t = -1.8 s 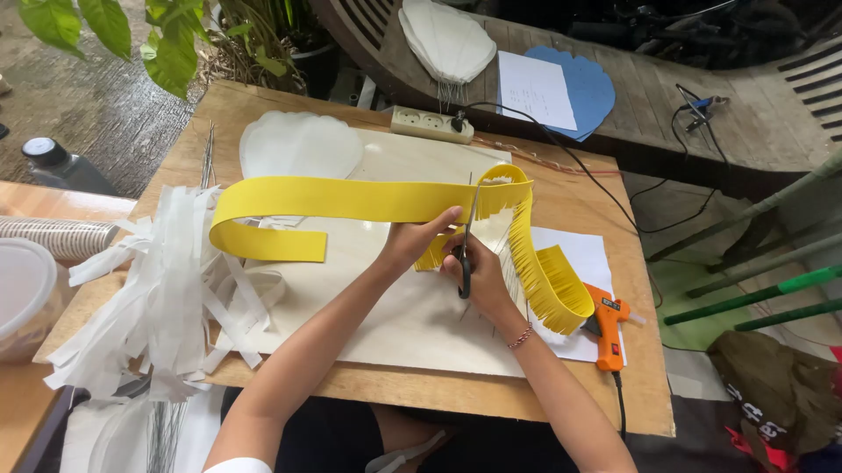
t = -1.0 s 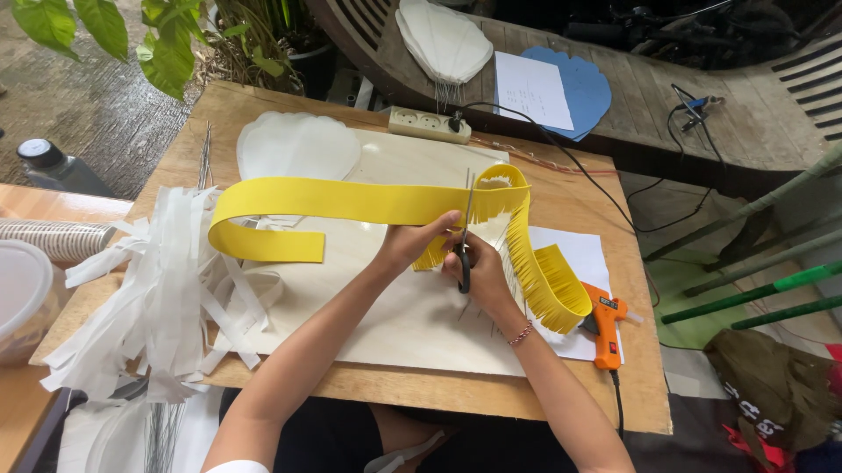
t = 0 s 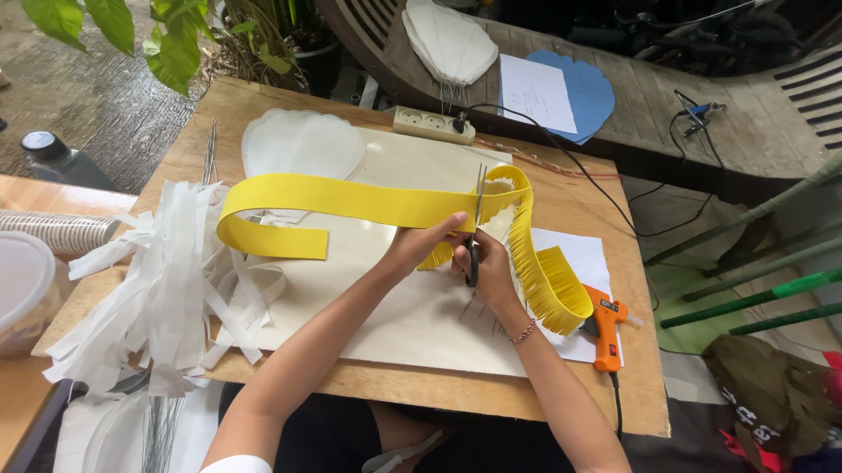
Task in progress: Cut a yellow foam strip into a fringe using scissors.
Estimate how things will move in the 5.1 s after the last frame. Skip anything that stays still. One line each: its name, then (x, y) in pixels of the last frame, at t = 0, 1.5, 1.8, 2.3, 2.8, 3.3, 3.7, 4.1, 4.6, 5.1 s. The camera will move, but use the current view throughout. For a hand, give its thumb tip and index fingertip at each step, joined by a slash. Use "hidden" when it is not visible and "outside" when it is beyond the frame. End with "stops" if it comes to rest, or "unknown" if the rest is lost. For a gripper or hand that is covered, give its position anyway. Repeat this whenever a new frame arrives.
left hand: (468, 217)/(461, 216) (462, 212)/(454, 201) (460, 214)/(454, 202) (466, 220)/(457, 208) (477, 229)/(471, 217) (487, 229)/(479, 220) (460, 205)/(453, 197) (462, 209)/(454, 201) (464, 214)/(457, 205) (467, 221)/(459, 214)
right hand: (453, 245)/(453, 242) (439, 262)/(451, 250) (440, 261)/(455, 252) (444, 257)/(458, 253) (446, 253)/(460, 247) (450, 252)/(463, 247) (435, 266)/(452, 249) (438, 261)/(456, 249) stops

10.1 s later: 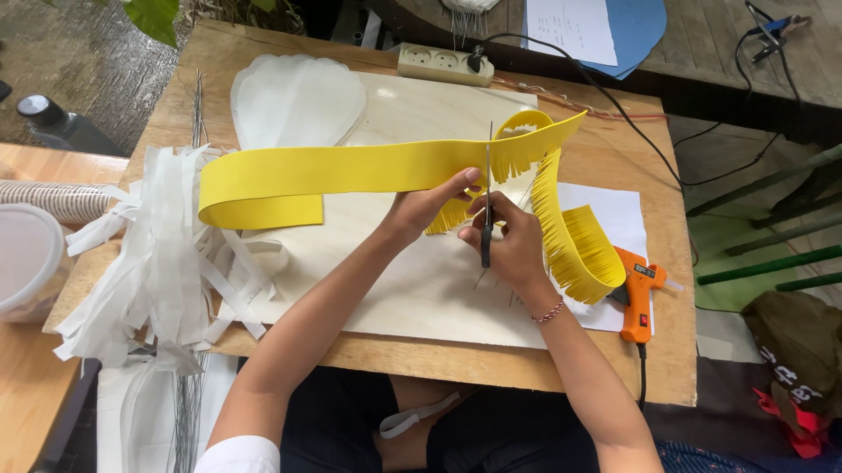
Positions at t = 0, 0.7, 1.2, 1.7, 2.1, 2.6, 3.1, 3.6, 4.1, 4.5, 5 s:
left hand: (477, 174)/(476, 165) (486, 182)/(482, 174) (486, 187)/(485, 176) (491, 189)/(490, 181) (489, 181)/(483, 169) (477, 176)/(473, 158) (475, 177)/(472, 156) (483, 180)/(475, 147) (490, 189)/(479, 159) (493, 190)/(482, 167) (493, 188)/(487, 178)
right hand: (454, 230)/(474, 214) (460, 224)/(480, 212) (461, 220)/(483, 212) (463, 221)/(488, 218) (506, 224)/(466, 210) (466, 232)/(464, 215) (461, 228)/(476, 218) (460, 225)/(470, 216) (468, 216)/(475, 212) stops

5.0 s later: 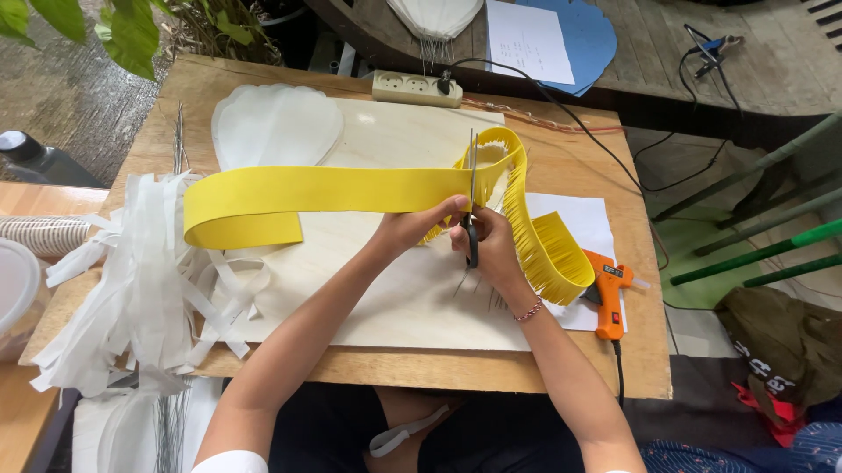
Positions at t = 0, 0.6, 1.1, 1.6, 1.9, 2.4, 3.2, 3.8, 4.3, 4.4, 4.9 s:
left hand: (464, 201)/(460, 192) (454, 188)/(452, 182) (450, 190)/(443, 170) (453, 189)/(444, 166) (452, 191)/(448, 168) (456, 189)/(452, 165) (468, 203)/(463, 188) (454, 183)/(451, 169) (455, 188)/(451, 169) (457, 187)/(453, 167) (467, 201)/(461, 186)
right hand: (446, 226)/(453, 222) (443, 236)/(442, 220) (451, 242)/(441, 226) (451, 246)/(441, 226) (452, 242)/(441, 226) (448, 239)/(446, 230) (456, 229)/(455, 226) (447, 245)/(441, 226) (446, 245)/(443, 232) (442, 241)/(445, 232) (452, 235)/(451, 227)

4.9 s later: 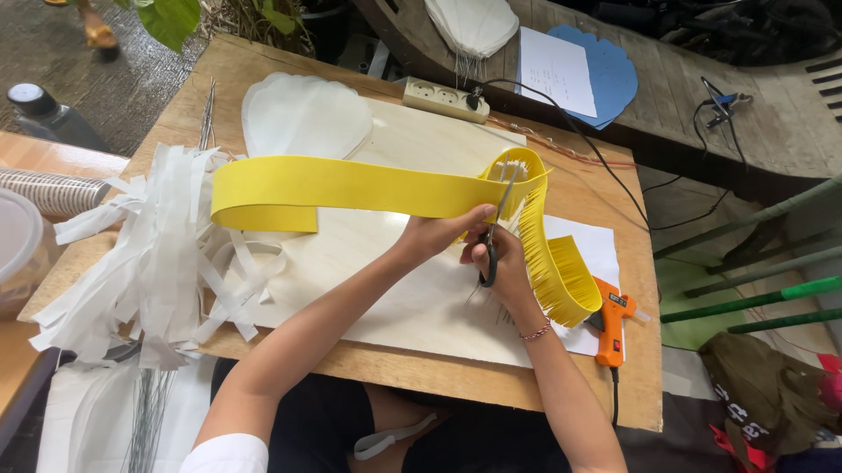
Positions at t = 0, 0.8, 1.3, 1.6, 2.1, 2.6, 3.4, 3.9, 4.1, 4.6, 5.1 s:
left hand: (492, 214)/(486, 199) (493, 218)/(487, 203) (486, 198)/(483, 192) (493, 211)/(491, 199) (488, 210)/(483, 194) (493, 216)/(487, 201) (487, 194)/(481, 182) (489, 203)/(486, 189) (486, 210)/(482, 195) (496, 219)/(489, 213) (498, 220)/(490, 219)

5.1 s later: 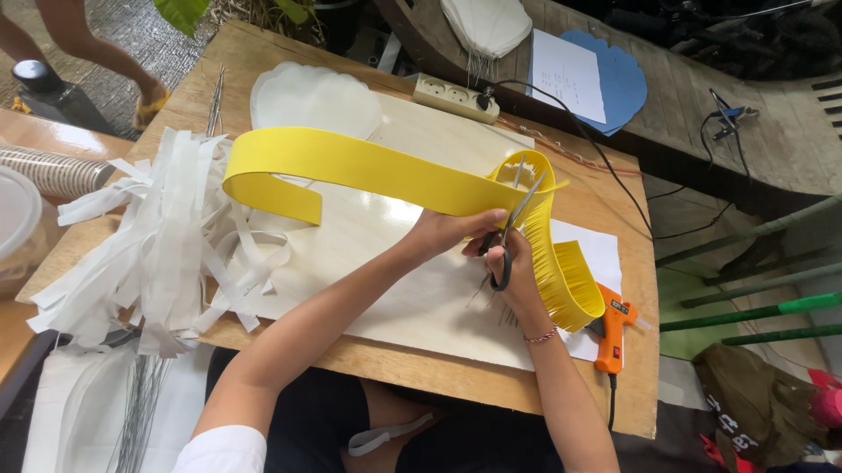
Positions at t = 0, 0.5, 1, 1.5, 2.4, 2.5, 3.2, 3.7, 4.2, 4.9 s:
yellow foam strip, partly fringed: (364, 163) (357, 169) (359, 173) (366, 168) (358, 169) (358, 171) (361, 171) (366, 169) (356, 168) (356, 180)
left hand: (507, 221)/(498, 219) (501, 206)/(497, 194) (498, 206)/(494, 191) (504, 226)/(500, 210) (499, 214)/(494, 199) (499, 210)/(495, 196) (503, 218)/(499, 207) (508, 227)/(499, 216) (500, 203)/(495, 189) (499, 208)/(495, 192)
right hand: (494, 249)/(481, 237) (480, 257)/(471, 238) (477, 251)/(477, 245) (485, 245)/(478, 241) (479, 254)/(472, 239) (479, 254)/(474, 240) (480, 247)/(476, 241) (489, 244)/(485, 241) (478, 262)/(470, 242) (473, 251)/(475, 243)

